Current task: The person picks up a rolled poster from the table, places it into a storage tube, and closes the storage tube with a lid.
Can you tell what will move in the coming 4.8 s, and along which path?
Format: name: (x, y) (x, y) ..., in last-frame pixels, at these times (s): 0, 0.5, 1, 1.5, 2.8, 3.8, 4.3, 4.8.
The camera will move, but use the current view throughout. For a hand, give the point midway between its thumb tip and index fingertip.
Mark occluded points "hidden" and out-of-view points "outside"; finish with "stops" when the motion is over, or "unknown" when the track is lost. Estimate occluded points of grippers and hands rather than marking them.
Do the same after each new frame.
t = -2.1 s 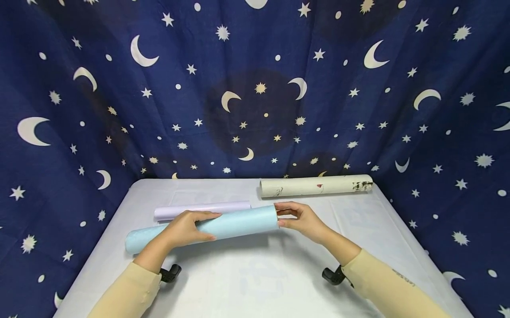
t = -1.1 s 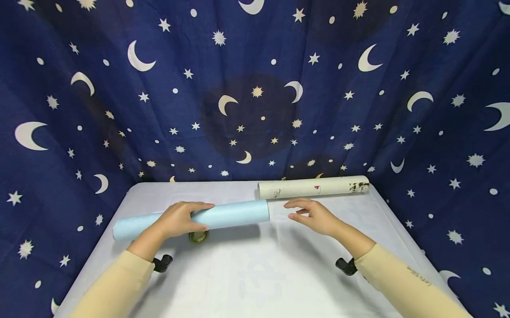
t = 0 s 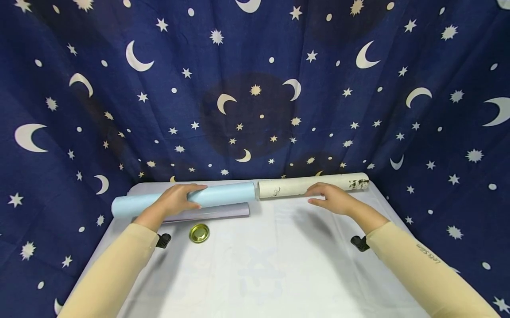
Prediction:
cream printed storage tube: (314, 185) (314, 185) (313, 186) (313, 185) (315, 187) (317, 191) (319, 194) (323, 198)
right hand: (315, 199) (319, 189) (318, 181) (316, 181) (311, 186) (311, 190) (313, 192) (314, 196)

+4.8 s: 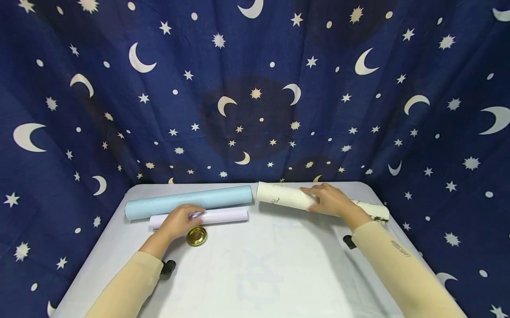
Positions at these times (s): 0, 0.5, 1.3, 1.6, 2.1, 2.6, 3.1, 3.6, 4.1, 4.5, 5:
cream printed storage tube: (321, 202) (322, 206) (322, 210) (322, 212) (322, 215) (322, 217) (321, 218) (319, 218) (316, 219) (312, 219) (311, 220)
rolled white poster: (199, 218) (199, 221) (198, 222) (195, 222) (190, 220) (192, 216) (196, 216) (201, 219) (207, 219) (210, 218) (214, 218)
left hand: (211, 216) (212, 220) (213, 221) (210, 221) (205, 218) (207, 213) (210, 214) (216, 217) (221, 218) (225, 217) (229, 217)
right hand: (313, 200) (315, 202) (313, 205) (313, 207) (313, 212) (312, 215) (311, 217) (309, 218) (306, 219) (303, 218) (301, 219)

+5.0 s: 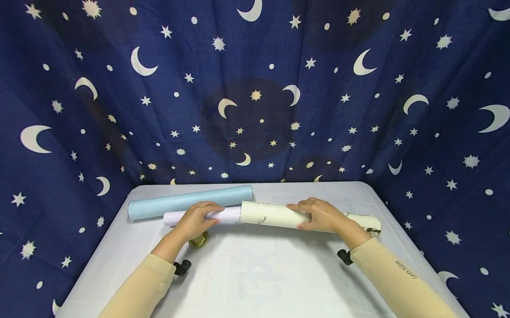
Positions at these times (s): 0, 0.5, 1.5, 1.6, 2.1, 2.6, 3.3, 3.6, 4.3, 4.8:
rolled white poster: (215, 216) (215, 218) (225, 216) (225, 216) (226, 215) (227, 215) (230, 215) stops
left hand: (229, 215) (230, 217) (237, 216) (237, 216) (219, 211) (199, 207) (193, 208) (195, 209) (203, 212) (208, 214)

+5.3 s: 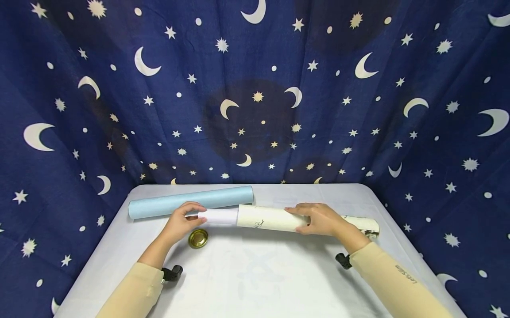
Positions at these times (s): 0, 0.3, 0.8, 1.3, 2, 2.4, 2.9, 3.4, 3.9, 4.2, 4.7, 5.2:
left hand: (214, 216) (216, 217) (221, 217) (222, 215) (216, 211) (217, 214) (221, 216) (229, 218) (235, 219) (239, 220) stops

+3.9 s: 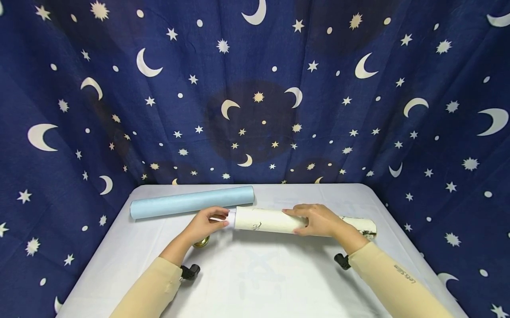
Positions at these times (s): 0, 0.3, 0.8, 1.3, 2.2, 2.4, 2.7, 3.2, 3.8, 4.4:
left hand: (236, 218) (240, 219) (242, 221) (243, 221) (236, 222) (231, 223) (224, 224) (213, 226) (205, 232) (208, 238)

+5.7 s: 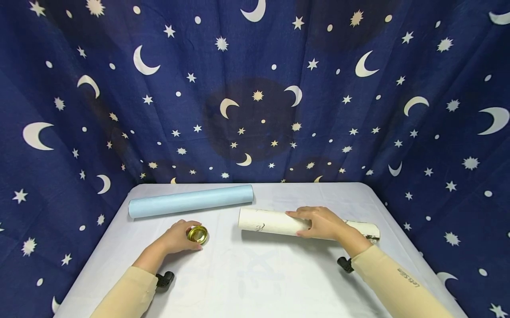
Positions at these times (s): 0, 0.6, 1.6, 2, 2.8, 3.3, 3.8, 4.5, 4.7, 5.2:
gold metal lid: (198, 233) (199, 228) (208, 222) (215, 220) (225, 218) (229, 220) stops
left hand: (209, 238) (210, 228) (218, 224) (225, 221) (234, 218) (238, 220) stops

